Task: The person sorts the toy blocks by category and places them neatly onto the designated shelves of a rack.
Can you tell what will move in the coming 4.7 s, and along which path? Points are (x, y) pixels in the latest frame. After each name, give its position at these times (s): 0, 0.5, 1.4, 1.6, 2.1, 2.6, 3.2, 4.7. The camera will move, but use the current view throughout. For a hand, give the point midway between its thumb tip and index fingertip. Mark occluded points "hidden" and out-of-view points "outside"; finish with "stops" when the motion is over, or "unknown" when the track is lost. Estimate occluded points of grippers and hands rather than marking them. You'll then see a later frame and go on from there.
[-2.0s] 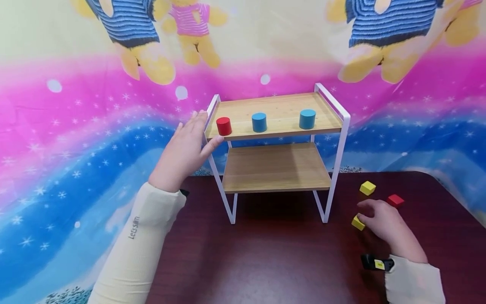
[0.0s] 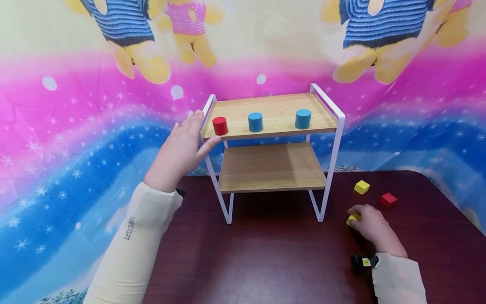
yellow cube block: (353, 220) (351, 220) (348, 219) (347, 217) (346, 214) (345, 213) (340, 213) (328, 212)
right hand: (353, 219) (351, 219) (347, 217) (346, 216) (345, 214) (343, 213) (338, 214) (325, 213)

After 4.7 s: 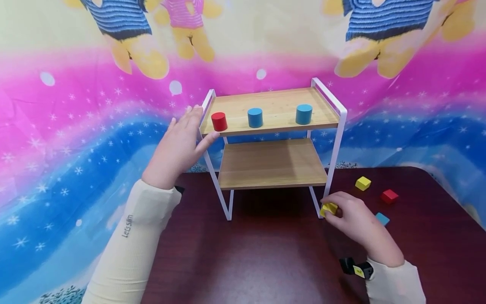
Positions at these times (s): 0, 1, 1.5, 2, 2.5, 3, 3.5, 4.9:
yellow cube block: (329, 209) (312, 208) (303, 202) (296, 196) (292, 189) (285, 182) (274, 178) (250, 173)
right hand: (326, 210) (310, 207) (302, 201) (295, 195) (290, 189) (283, 181) (271, 178) (247, 171)

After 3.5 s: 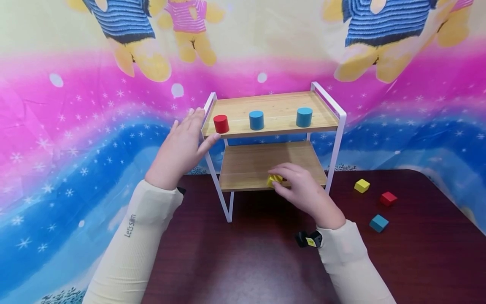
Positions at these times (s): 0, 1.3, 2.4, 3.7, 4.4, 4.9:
yellow cube block: (275, 180) (251, 174) (237, 170) (230, 180) stops
right hand: (272, 180) (249, 173) (233, 170) (226, 181) (228, 179) (235, 180)

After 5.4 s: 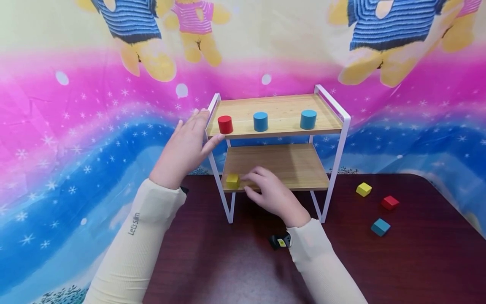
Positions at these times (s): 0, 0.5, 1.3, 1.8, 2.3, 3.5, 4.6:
right hand: (245, 186) (253, 194) (277, 202) (294, 204) (312, 202) (365, 188) (383, 207)

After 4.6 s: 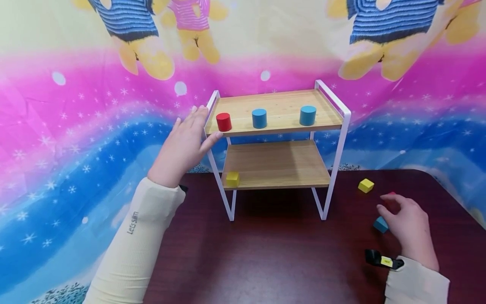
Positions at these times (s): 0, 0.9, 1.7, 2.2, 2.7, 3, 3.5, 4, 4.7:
teal cube block: (380, 225) (379, 223) (380, 222) (379, 222) (376, 223) (377, 221) (378, 217) (378, 212) (367, 210)
right hand: (385, 203) (384, 216) (381, 217) (381, 218) (379, 217) (379, 217) (381, 212) (379, 210) (367, 207)

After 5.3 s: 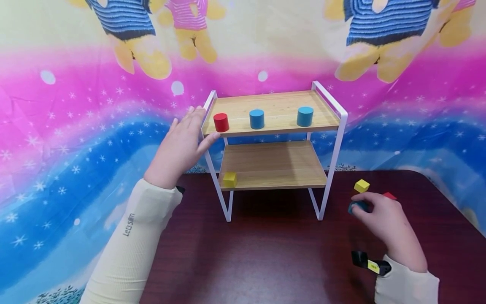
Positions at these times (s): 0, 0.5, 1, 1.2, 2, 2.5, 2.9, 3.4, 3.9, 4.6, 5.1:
teal cube block: (358, 208) (353, 207) (351, 206) (347, 205) (340, 201) (324, 200) (314, 198) (303, 199) (296, 192) (284, 184) (276, 180)
right hand: (356, 205) (351, 206) (349, 204) (345, 204) (338, 198) (322, 198) (312, 196) (302, 196) (293, 189) (280, 181) (272, 179)

